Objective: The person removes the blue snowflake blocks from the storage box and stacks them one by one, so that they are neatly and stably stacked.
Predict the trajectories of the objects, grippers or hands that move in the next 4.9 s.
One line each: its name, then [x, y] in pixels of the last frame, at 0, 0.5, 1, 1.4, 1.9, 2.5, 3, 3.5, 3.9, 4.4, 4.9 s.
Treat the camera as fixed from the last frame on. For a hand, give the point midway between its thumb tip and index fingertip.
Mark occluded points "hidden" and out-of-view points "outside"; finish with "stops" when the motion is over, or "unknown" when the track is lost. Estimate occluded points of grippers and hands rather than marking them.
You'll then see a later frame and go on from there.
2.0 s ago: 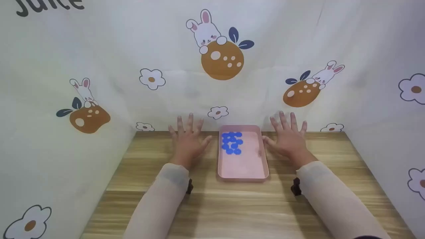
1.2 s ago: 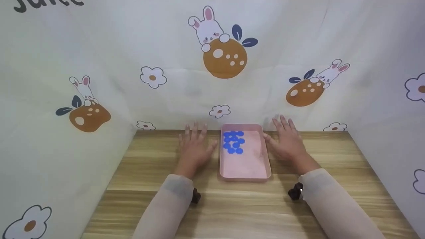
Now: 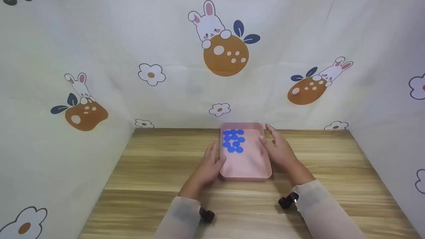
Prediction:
left hand: [218, 149] [219, 156] stops
right hand: [261, 131] [255, 131] [245, 136] [241, 137] [238, 137] [237, 143] [237, 148] [237, 150] [236, 151] [236, 150] [239, 141]

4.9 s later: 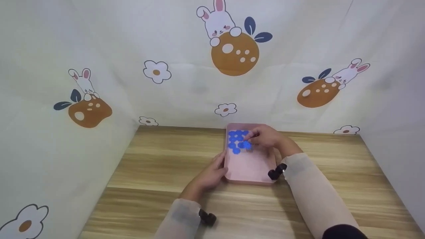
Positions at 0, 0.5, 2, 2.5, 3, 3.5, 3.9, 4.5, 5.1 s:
blue snowflake block: [247, 145] [264, 136] [284, 142] stops
right hand: [245, 142] [263, 134] [284, 141] [284, 141] [278, 134] [262, 128] [253, 126] [246, 130] [245, 137]

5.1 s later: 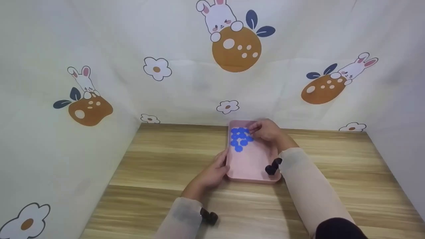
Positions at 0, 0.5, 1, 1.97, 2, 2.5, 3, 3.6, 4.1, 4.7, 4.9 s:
blue snowflake block: [250, 139] [250, 139] [249, 139] [248, 134] [248, 134] [264, 130] [286, 134] [289, 139] stops
right hand: [248, 135] [247, 138] [247, 139] [247, 132] [247, 131] [264, 128] [286, 131] [290, 137] stops

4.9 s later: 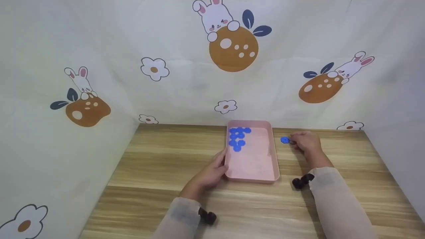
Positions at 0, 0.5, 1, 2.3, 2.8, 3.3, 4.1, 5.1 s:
right hand: [288, 138] [286, 136] [268, 126] [245, 127] [246, 131] [247, 132] [246, 134] [247, 125]

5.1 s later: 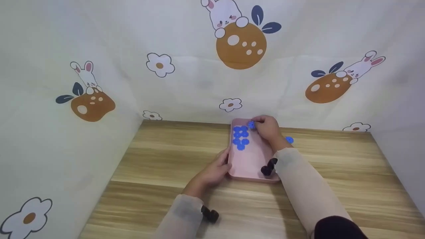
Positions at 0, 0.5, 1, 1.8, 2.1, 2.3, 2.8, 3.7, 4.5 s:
blue snowflake block: [251, 125] [262, 117] [285, 127] [293, 136] [290, 138] [290, 139] [289, 139] [289, 139] hidden
right hand: [252, 124] [261, 116] [285, 126] [294, 137] [292, 138] [291, 138] [291, 138] [291, 139] [278, 128]

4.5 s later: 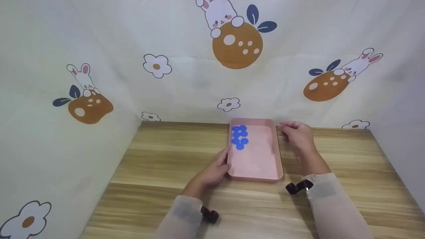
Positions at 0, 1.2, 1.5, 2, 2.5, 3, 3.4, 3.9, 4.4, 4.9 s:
blue snowflake block: [245, 141] [245, 141] [245, 141] [245, 141] [244, 141] [245, 141] [245, 140] [244, 138] [251, 130] [276, 130]
right hand: [277, 127] [245, 125] [242, 132] [242, 140] [242, 143] [243, 144] [243, 140] [242, 135] [250, 128] [275, 128]

